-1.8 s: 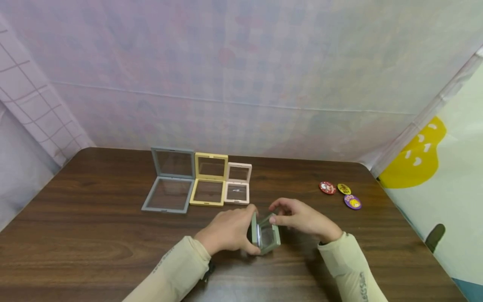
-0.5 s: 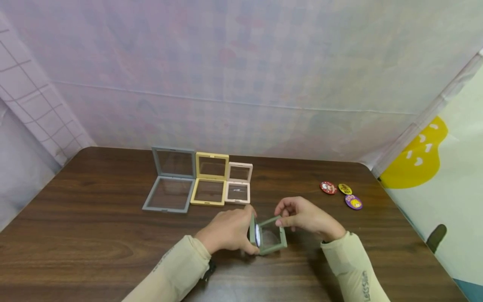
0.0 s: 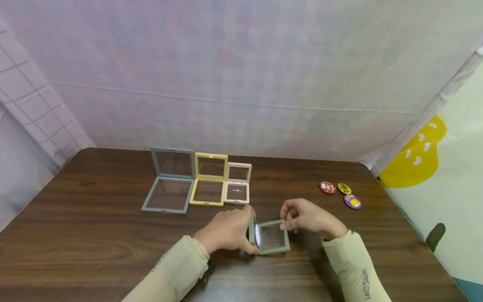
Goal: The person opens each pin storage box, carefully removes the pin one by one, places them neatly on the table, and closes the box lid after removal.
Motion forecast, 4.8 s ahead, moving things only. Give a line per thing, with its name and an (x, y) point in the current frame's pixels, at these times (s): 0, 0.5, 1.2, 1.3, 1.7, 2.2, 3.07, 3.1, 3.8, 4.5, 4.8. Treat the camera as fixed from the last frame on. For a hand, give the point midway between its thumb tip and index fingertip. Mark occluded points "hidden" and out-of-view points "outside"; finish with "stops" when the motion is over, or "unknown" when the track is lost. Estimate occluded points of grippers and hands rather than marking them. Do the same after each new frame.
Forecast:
purple pin with yellow figure: hidden hidden (270, 243) (270, 243) (269, 243) (269, 236) (270, 240) (270, 240) (272, 236) (318, 205) (353, 202)
right hand: (280, 223) (279, 231) (277, 230) (274, 228) (265, 244) (265, 237) (269, 240) (269, 240) (270, 236) (314, 207) (349, 204)

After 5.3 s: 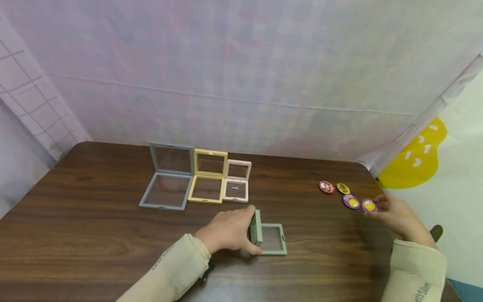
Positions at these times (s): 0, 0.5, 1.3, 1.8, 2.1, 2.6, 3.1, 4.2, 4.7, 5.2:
small green display box: (267, 236) (267, 235) (267, 235) (267, 235) (267, 236) (267, 236) (267, 235) (265, 237) (264, 234) (258, 226)
purple pin with yellow figure: (370, 206) (352, 202) (334, 203) (333, 206) (333, 204) stops
left hand: (256, 237) (256, 237) (256, 237) (255, 237) (255, 237) (256, 237) (255, 237) (256, 237) (249, 230) (237, 221)
right hand: (367, 207) (349, 204) (331, 205) (330, 208) (329, 207) (329, 204) (329, 200) (262, 225) (264, 224) (266, 227)

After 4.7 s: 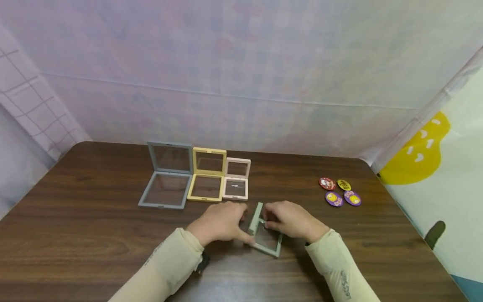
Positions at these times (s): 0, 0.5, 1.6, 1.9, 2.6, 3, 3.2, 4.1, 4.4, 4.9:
small green display box: (264, 232) (258, 224) (261, 216) (261, 210) (265, 194) (263, 182) (261, 180) stops
left hand: (249, 229) (236, 219) (245, 237) stops
right hand: (264, 222) (266, 225) (269, 225) (257, 229) (263, 216) (265, 202) (263, 200) (260, 200) stops

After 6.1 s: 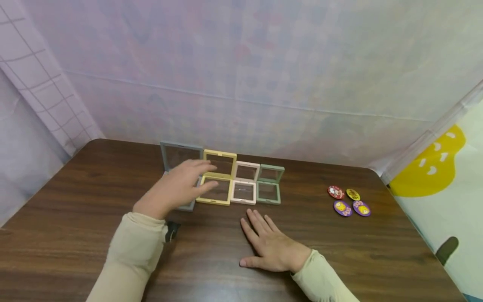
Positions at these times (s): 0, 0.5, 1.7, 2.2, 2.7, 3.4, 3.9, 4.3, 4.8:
large gray display box: (178, 164) (178, 164) (178, 164) (178, 164) (178, 164) (182, 176) (181, 179) (183, 182) (181, 190)
left hand: (216, 176) (192, 157) (193, 163) unknown

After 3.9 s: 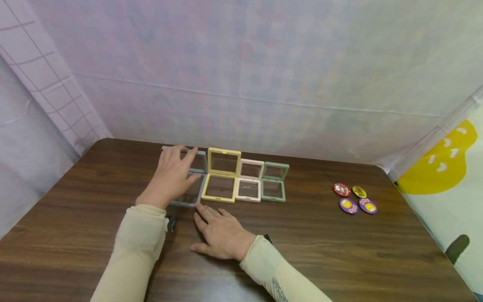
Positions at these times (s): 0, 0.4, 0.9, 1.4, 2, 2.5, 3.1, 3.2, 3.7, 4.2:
large gray display box: (186, 176) (188, 179) (186, 186) (184, 186) (183, 185) stops
left hand: (197, 161) (195, 162) (193, 172) (189, 194) (189, 200) stops

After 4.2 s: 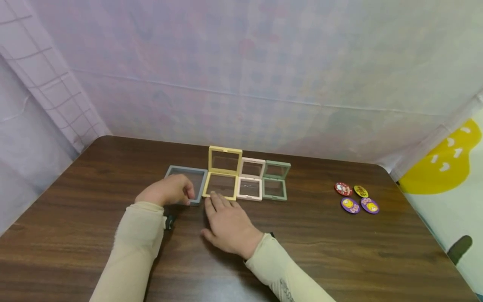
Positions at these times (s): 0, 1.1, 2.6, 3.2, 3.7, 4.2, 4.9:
yellow display box: (223, 174) (223, 174) (225, 174) (223, 179) (222, 183) stops
left hand: (189, 202) (207, 164) (224, 165) (221, 167) (216, 189) (215, 195) (212, 196)
right hand: (203, 215) (222, 211) (222, 211) (222, 211) (222, 211) (222, 217) (225, 243)

